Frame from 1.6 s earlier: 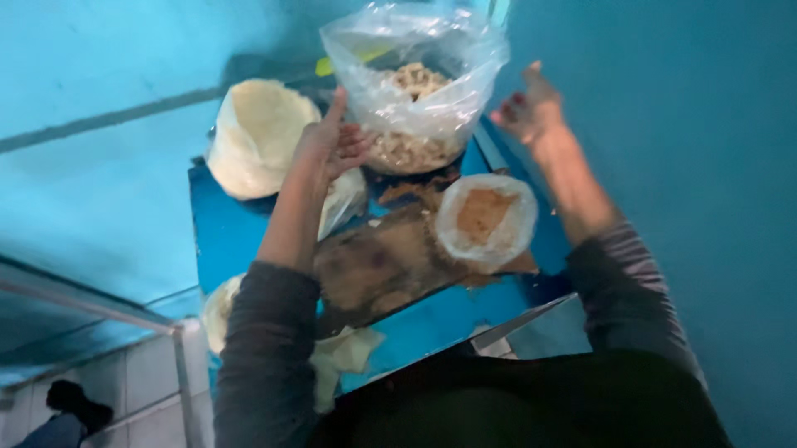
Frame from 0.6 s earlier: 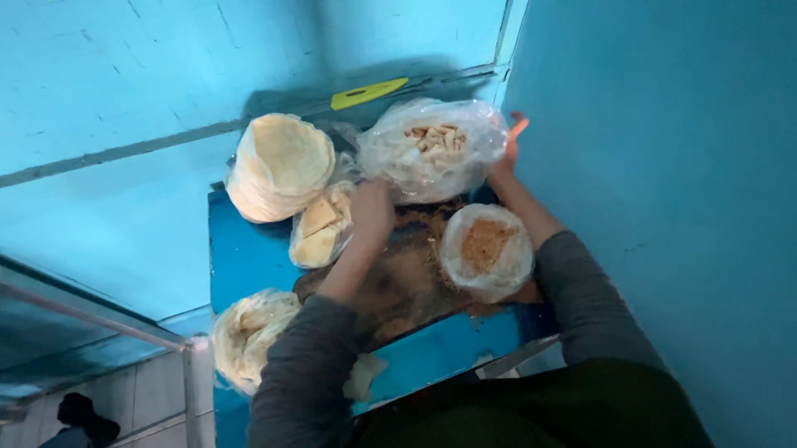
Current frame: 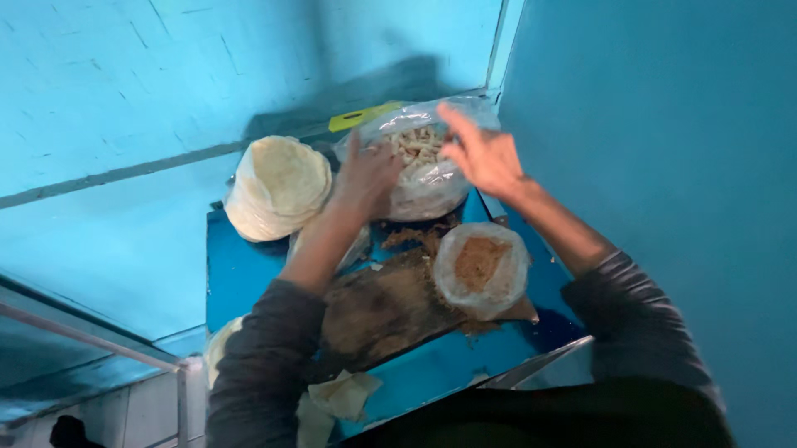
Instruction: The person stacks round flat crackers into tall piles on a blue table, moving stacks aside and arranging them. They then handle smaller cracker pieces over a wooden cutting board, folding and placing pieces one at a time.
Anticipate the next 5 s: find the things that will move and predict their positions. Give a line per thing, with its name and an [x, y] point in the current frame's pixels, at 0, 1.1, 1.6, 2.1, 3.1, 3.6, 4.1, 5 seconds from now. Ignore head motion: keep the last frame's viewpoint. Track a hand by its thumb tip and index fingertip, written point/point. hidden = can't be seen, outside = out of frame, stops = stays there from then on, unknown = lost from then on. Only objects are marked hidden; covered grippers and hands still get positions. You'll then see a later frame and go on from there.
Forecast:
clear plastic bag of rolled snacks: [421, 159] [421, 173] [421, 174] [417, 185] stops
small pale cracker wrapper piece: hidden hidden hidden hidden [411, 302] [388, 374] [366, 382] [375, 383]
left hand: [384, 187]/[398, 163] [401, 231]/[410, 206] [402, 234]/[414, 219] [333, 312]/[355, 273] [354, 416]/[337, 376] [381, 388]/[374, 376] [361, 393]/[347, 377] [316, 437]/[305, 421]
right hand: [451, 150]/[453, 121] [461, 205]/[448, 172] [456, 186]/[450, 148] [422, 165]/[397, 131] [420, 303]/[431, 273] [402, 373]/[389, 326] [384, 384]/[372, 329] [379, 375]/[367, 340]

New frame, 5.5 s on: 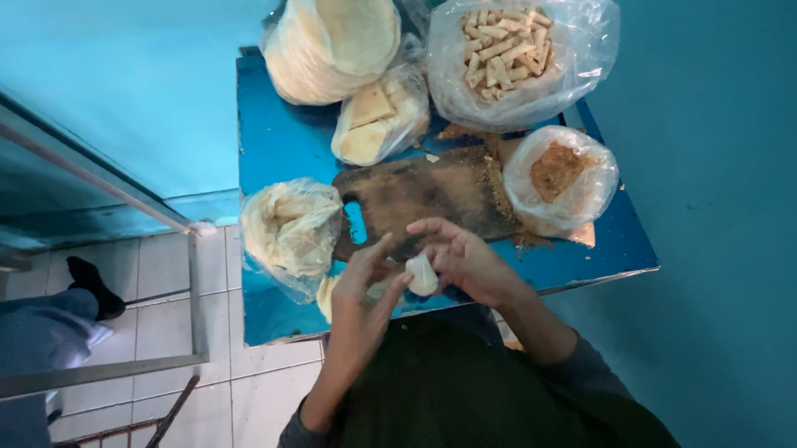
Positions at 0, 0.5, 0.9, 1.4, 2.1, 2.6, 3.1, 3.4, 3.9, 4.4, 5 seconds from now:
small pale cracker wrapper piece: [421, 275] [411, 262] [402, 248] [417, 226] [391, 192] [422, 228] [423, 228] [441, 224] [437, 220] [412, 229] [417, 232]
left hand: [405, 281]/[387, 241] [391, 276]/[384, 246] [384, 255]/[377, 223] [391, 261]/[401, 235] [363, 234]/[358, 210] [400, 258]/[407, 230] [408, 270]/[405, 237] [429, 285]/[431, 257] [430, 277]/[430, 259] [432, 268]/[421, 241] [433, 276]/[417, 248]
right hand: [435, 249]/[413, 227] [426, 263]/[419, 218] [424, 242]/[417, 202] [435, 240]/[421, 209] [407, 200]/[392, 173] [456, 222]/[434, 202] [439, 217]/[413, 202] [360, 238]/[319, 228] [343, 243]/[319, 242] [413, 220]/[378, 225] [439, 240]/[414, 213]

